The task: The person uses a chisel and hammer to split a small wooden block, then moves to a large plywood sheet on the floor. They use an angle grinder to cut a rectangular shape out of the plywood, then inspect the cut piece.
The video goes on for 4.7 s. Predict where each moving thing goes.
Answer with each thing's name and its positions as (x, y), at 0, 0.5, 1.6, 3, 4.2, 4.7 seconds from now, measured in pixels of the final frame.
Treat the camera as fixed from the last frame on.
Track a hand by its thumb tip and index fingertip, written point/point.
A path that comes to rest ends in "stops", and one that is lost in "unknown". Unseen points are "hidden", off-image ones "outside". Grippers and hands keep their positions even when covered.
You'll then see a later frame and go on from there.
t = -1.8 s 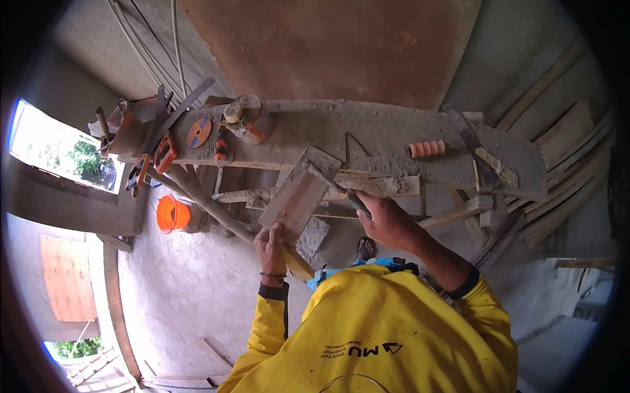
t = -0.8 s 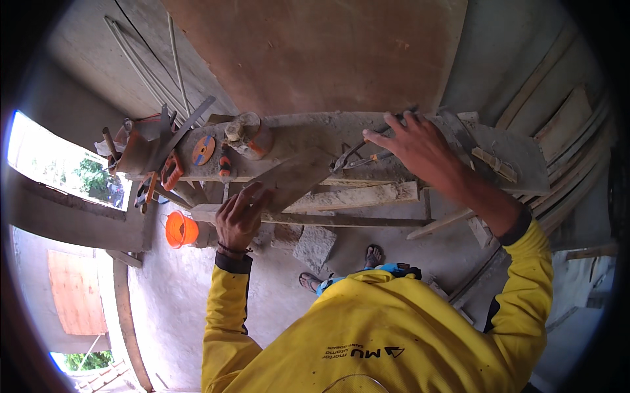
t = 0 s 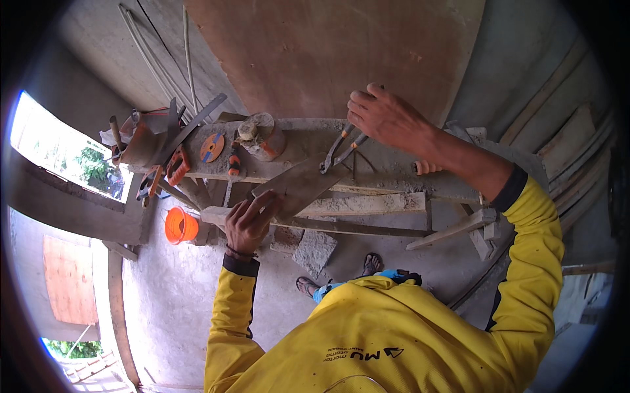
long-handled metal pincers: (345, 145) (354, 151) (365, 131) (352, 150) (415, 144) (370, 226)
small rectangular plywood piece: (300, 187) (296, 183) (306, 186) (300, 187) (304, 158) (304, 158)
short wooden block: (219, 216) (226, 213) (232, 212) (243, 224) (307, 232) (314, 241)
left hand: (266, 211)/(277, 201) (265, 205)/(274, 194) (280, 213)/(284, 201) (278, 207)/(278, 205) (254, 204)/(274, 205) (262, 216)/(278, 218)
right hand: (369, 119)/(361, 114) (389, 138)/(383, 138) (401, 114)/(383, 99) (385, 149)/(384, 144) (420, 166)/(427, 175) (351, 258)/(367, 251)

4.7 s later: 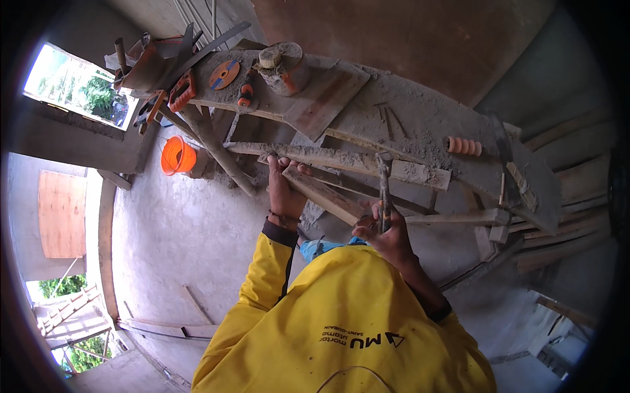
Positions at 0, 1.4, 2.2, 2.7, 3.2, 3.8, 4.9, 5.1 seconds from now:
long-handled metal pincers: (384, 192) (396, 193) (385, 196) (418, 161) (427, 118) (391, 181) (376, 219) (401, 225)
short wooden block: (320, 195) (341, 192) (338, 190) (325, 190) (312, 198) (328, 203) (342, 213) (363, 212)
left hand: (267, 156)/(284, 161) (321, 180)/(349, 182) (318, 186)/(338, 179) (307, 178)/(333, 168) (297, 187)/(323, 180) (313, 191)/(335, 186) (337, 198)/(348, 197) (359, 201)/(373, 197)
right hand: (357, 222)/(375, 218) (363, 221)/(371, 221) (360, 224)/(375, 208) (403, 189)/(430, 155) (425, 150)/(434, 118) (393, 214)/(398, 175) (380, 242)/(391, 212) (391, 255)/(412, 228)

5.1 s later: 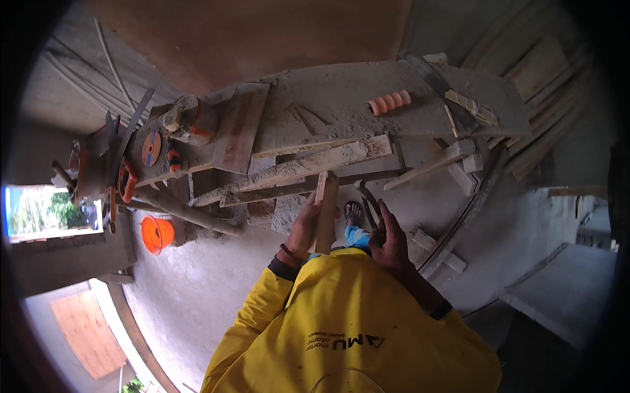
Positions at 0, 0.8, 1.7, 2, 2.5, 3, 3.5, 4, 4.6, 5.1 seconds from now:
long-handled metal pincers: (370, 204) (349, 199) (345, 189) (344, 194) (343, 200) (365, 127) (327, 96) (332, 126) hidden hidden
short wooden block: (326, 211) (322, 198) (327, 200) (328, 199) (329, 199) (315, 204) (297, 247) (307, 293) (329, 372) (348, 375)
left hand: (316, 203)/(329, 193) (313, 185)/(327, 185) (317, 189)/(319, 174) (318, 189)/(319, 173) (319, 187)/(321, 170) (313, 194)/(316, 184) (286, 230)/(300, 238) (286, 293)/(303, 282) (324, 374)/(326, 368) (345, 387)/(338, 375)
right hand: (375, 236)/(382, 202) (352, 240)/(354, 198) (347, 239)/(352, 193) (348, 239)/(353, 195) (348, 233)/(352, 190) (369, 168)/(378, 124) (348, 125)/(341, 98) (302, 165)/(286, 150) (303, 334)/(295, 333) (311, 374)/(307, 374)

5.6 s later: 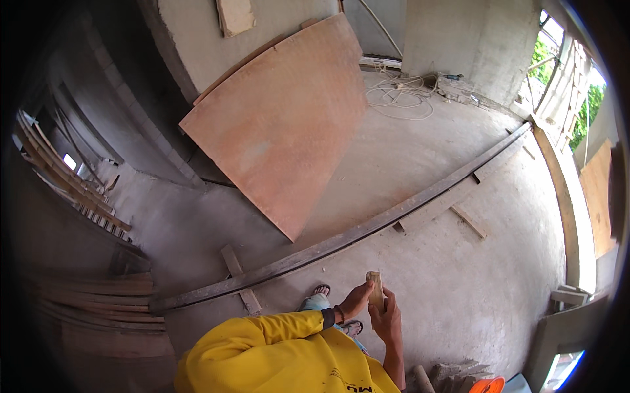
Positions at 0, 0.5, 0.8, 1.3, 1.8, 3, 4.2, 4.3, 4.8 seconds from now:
short wooden block: (375, 294) (392, 279) (373, 241) (322, 139) (283, 114) (385, 191) (436, 297) (434, 304) (423, 308)
large pale plywood sheet: (285, 128) (285, 128) (267, 110) (262, 108) (296, 98) (362, 138) (383, 192) (389, 200) (390, 195)
reddish plywood sheet with cut-out notches: (241, 65) (241, 65) (241, 65) (241, 65) (241, 65) (241, 65) (274, 115) (277, 117) (288, 115)
left hand: (371, 283)/(379, 285) (228, 175)/(219, 174) (193, 133)/(187, 139) (222, 133)/(222, 134) (249, 139)/(249, 145) (353, 219)/(344, 210) (179, 119)/(166, 127) (178, 113)/(170, 123) (204, 119)/(195, 118)
right hand: (372, 306)/(381, 291) (380, 279)/(394, 275) (363, 236)/(376, 235) (313, 136)/(319, 127) (266, 113)/(285, 99) (376, 183)/(385, 179) (432, 290)/(431, 292) (430, 301)/(431, 303) (421, 300)/(424, 299)

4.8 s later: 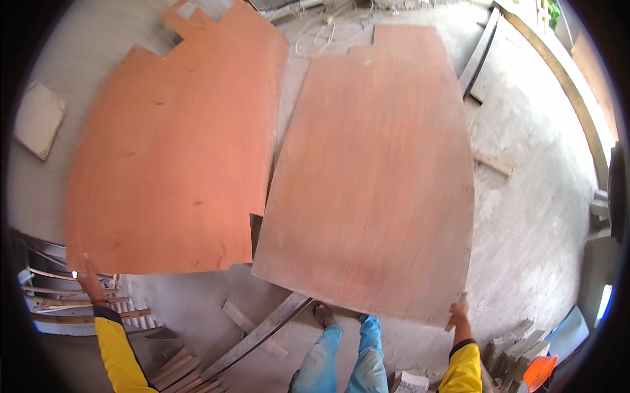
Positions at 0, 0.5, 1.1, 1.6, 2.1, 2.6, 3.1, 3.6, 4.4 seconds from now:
short wooden block: (457, 310) (400, 310) (435, 308) (488, 313) (494, 313) (565, 250) (583, 206) (561, 153) (553, 139)
large pale plywood sheet: (374, 172) (443, 52) stops
reddish plywood sheet with cut-out notches: (177, 152) hidden (309, 247) (549, 251) (520, 216) (467, 176) (430, 200) (441, 228) (474, 205)
left hand: (86, 255)/(83, 253) (269, 311)/(255, 295) (396, 311)/(400, 303) (457, 326)/(464, 319) (448, 328)/(443, 330) (447, 331)/(446, 336) (461, 329)/(459, 331) (478, 322)/(473, 324) (482, 289)/(479, 286)
right hand: (453, 302)/(456, 298) (395, 287)/(392, 278) (425, 298)/(427, 303) (484, 307)/(480, 311) (488, 310)/(486, 314) (561, 245)/(558, 239) (577, 206)/(575, 203) (559, 161)/(556, 158) (546, 144)/(544, 143)

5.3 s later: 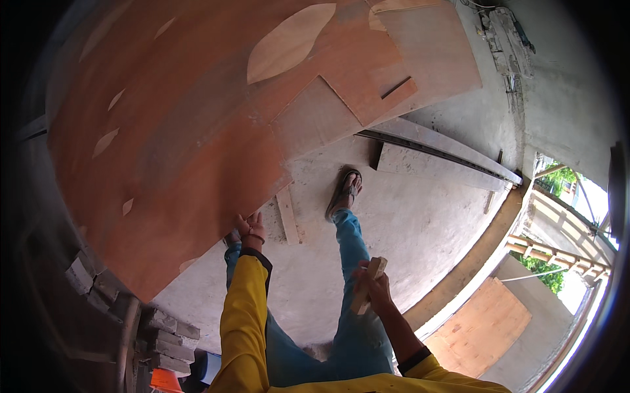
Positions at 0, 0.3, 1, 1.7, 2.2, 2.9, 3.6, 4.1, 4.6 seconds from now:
short wooden block: (368, 285) (401, 183) (391, 158) (382, 209) (424, 235) (491, 206) (487, 191) (524, 158) (540, 119)
reddish plywood sheet with cut-out notches: (207, 123) (212, 99) (269, 71) (283, 96) (282, 55) stops
left hand: (233, 212)/(244, 206) (218, 218)/(225, 213) (208, 250)/(208, 244) (378, 194)/(375, 182) (352, 238)/(343, 235) (440, 224)/(432, 222) (450, 201)/(444, 199) (526, 152)/(514, 146) (542, 114)/(533, 111)
right hand: (360, 269)/(361, 262) (396, 168)/(397, 164) (388, 143)/(387, 143) (378, 196)/(376, 196) (426, 218)/(417, 221) (495, 193)/(487, 196) (486, 189)/(484, 182) (529, 161)/(520, 149) (538, 75)/(532, 77)

